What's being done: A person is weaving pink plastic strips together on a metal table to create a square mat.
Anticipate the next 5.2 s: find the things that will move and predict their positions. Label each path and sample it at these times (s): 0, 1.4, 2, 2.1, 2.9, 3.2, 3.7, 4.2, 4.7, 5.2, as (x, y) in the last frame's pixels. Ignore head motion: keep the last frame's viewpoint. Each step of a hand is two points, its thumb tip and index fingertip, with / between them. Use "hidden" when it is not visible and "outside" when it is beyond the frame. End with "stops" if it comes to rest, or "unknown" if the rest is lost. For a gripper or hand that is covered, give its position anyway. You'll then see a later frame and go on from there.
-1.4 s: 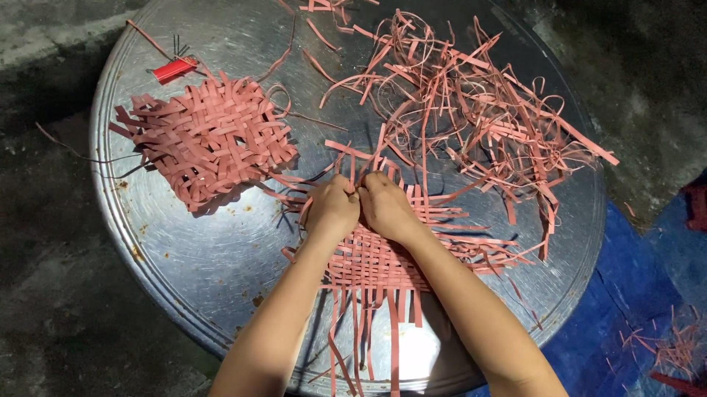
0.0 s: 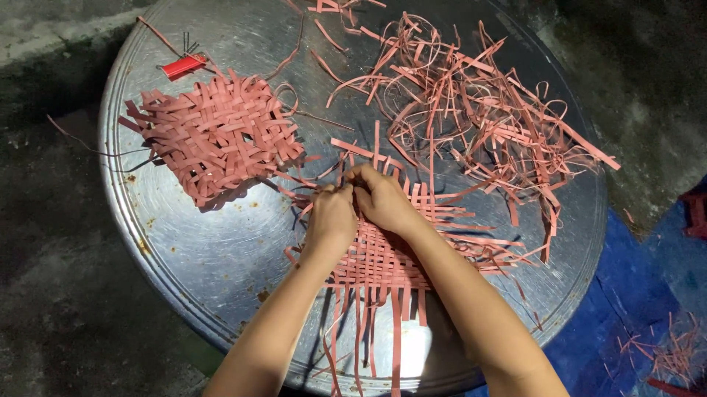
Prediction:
left hand: (350, 206)/(352, 200) (350, 192)/(344, 192) (344, 196)/(346, 191) (338, 196)/(339, 188) (364, 231)/(354, 214) (374, 243)/(353, 219) (366, 239)/(360, 222) (366, 245)/(364, 224) (369, 245)/(367, 225) (365, 251)/(364, 229)
right hand: (354, 191)/(347, 178) (354, 191)/(353, 187) (351, 194)/(349, 189) (351, 193)/(349, 189) (356, 184)/(355, 179) (343, 180)/(349, 180) (344, 190)/(350, 185) (346, 189)/(351, 187) (349, 190)/(354, 188) (351, 187)/(358, 184)

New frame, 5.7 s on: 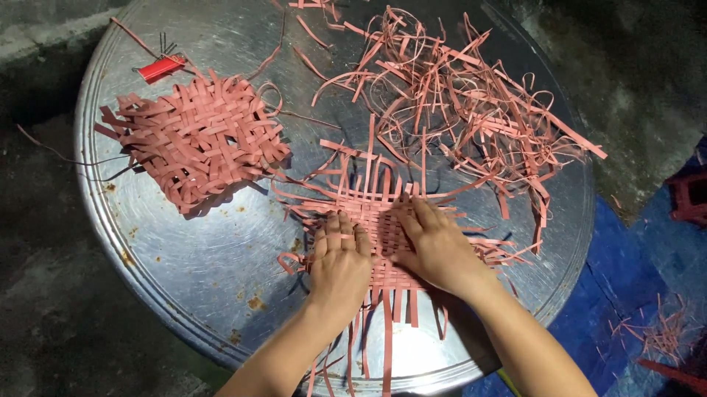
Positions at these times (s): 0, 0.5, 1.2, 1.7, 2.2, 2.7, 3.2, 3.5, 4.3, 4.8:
long pink plastic strip: hidden hidden hidden hidden hidden hidden hidden hidden (432, 90) (505, 69)
left hand: (375, 257)/(358, 229) (393, 233)/(385, 200) (396, 233)/(383, 195) (392, 223)/(381, 197) (388, 229)/(378, 204) (354, 253)/(377, 203) (359, 249)/(375, 203) (354, 248)/(376, 201) (363, 252)/(377, 204) (358, 257)/(379, 206)
right hand: (390, 252)/(397, 212) (393, 234)/(405, 196) (392, 233)/(406, 201) (402, 231)/(413, 206) (442, 124)/(436, 117) (440, 127)/(410, 91) (487, 83)/(475, 79) (530, 81)/(524, 79) (445, 119)/(415, 105) (502, 82)/(508, 72)

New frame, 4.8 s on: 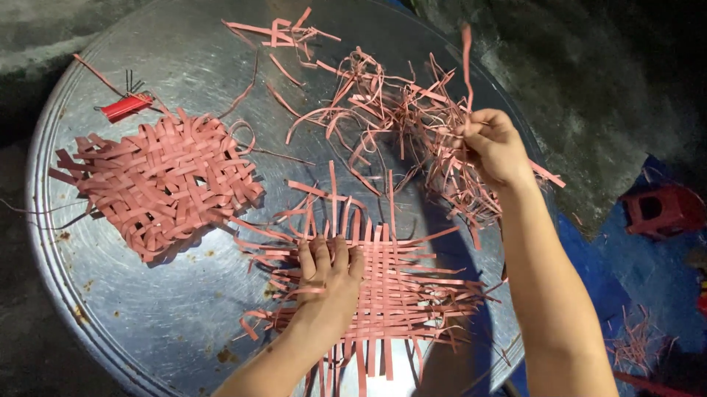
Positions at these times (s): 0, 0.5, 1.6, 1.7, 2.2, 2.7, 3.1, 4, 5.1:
long pink plastic strip: (468, 119) (484, 149) (418, 354) (411, 370) (387, 371) (384, 372) (382, 370) (380, 370) (452, 245)
left hand: (335, 303)/(355, 249) (334, 303)/(357, 252) (387, 299)/(403, 263) (399, 301)/(405, 267) (401, 299)/(399, 266) stops
right hand: (466, 131)/(471, 122) (481, 160)/(481, 160) (429, 350)/(425, 337) (416, 376)/(423, 359) (410, 370)/(410, 333) (396, 372)/(401, 337) (395, 373)/(400, 337) (395, 371)/(399, 336) (465, 272)/(462, 272)

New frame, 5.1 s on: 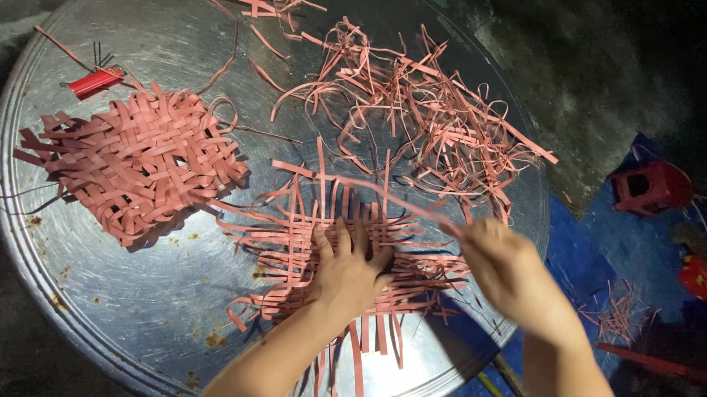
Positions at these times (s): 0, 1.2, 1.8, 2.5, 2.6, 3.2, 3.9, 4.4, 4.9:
long pink plastic strip: (444, 222) (365, 182) (365, 179) (365, 182) (365, 184) (363, 184) (361, 194) (359, 198) (361, 200)
right hand: (457, 249)/(454, 249) (376, 190)/(372, 193) (380, 184)/(375, 193) (376, 189)/(375, 191) (376, 190)/(375, 194) (377, 184)/(374, 196) (378, 193)/(373, 206) (377, 193)/(372, 204) (382, 202)/(372, 210)

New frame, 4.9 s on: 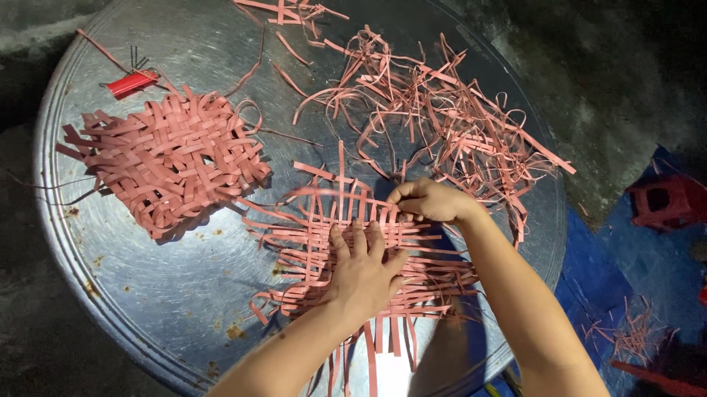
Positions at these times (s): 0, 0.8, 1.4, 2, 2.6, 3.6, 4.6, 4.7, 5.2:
long pink plastic strip: (378, 203) (374, 215) (375, 219) (371, 220) (371, 220) stops
right hand: (399, 205)/(388, 212) (394, 221)/(390, 202) (408, 216)/(405, 202) (404, 222)/(405, 220) (407, 221)/(414, 223) (405, 219)/(416, 226) (407, 227)/(419, 225) (406, 225)/(419, 226) (405, 223)/(412, 224)

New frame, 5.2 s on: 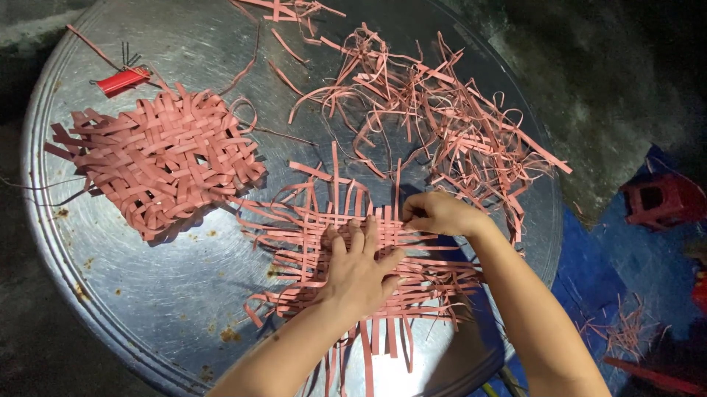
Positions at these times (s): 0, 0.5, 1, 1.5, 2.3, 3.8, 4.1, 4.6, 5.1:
left hand: (403, 277)/(397, 253) (404, 277)/(396, 253) (403, 277)/(397, 253) (404, 278)/(398, 253) (405, 278)/(398, 253) (332, 225)/(331, 215) (329, 219)/(329, 218) (360, 206)/(370, 201) (371, 249)/(376, 252)
right hand: (402, 224)/(409, 225) (403, 216)/(413, 224) (401, 222)/(411, 226) (399, 224)/(406, 226) (400, 224)/(402, 224) (375, 221)/(373, 216) (373, 221)/(372, 215) (377, 225)/(378, 221) (380, 225)/(375, 214)

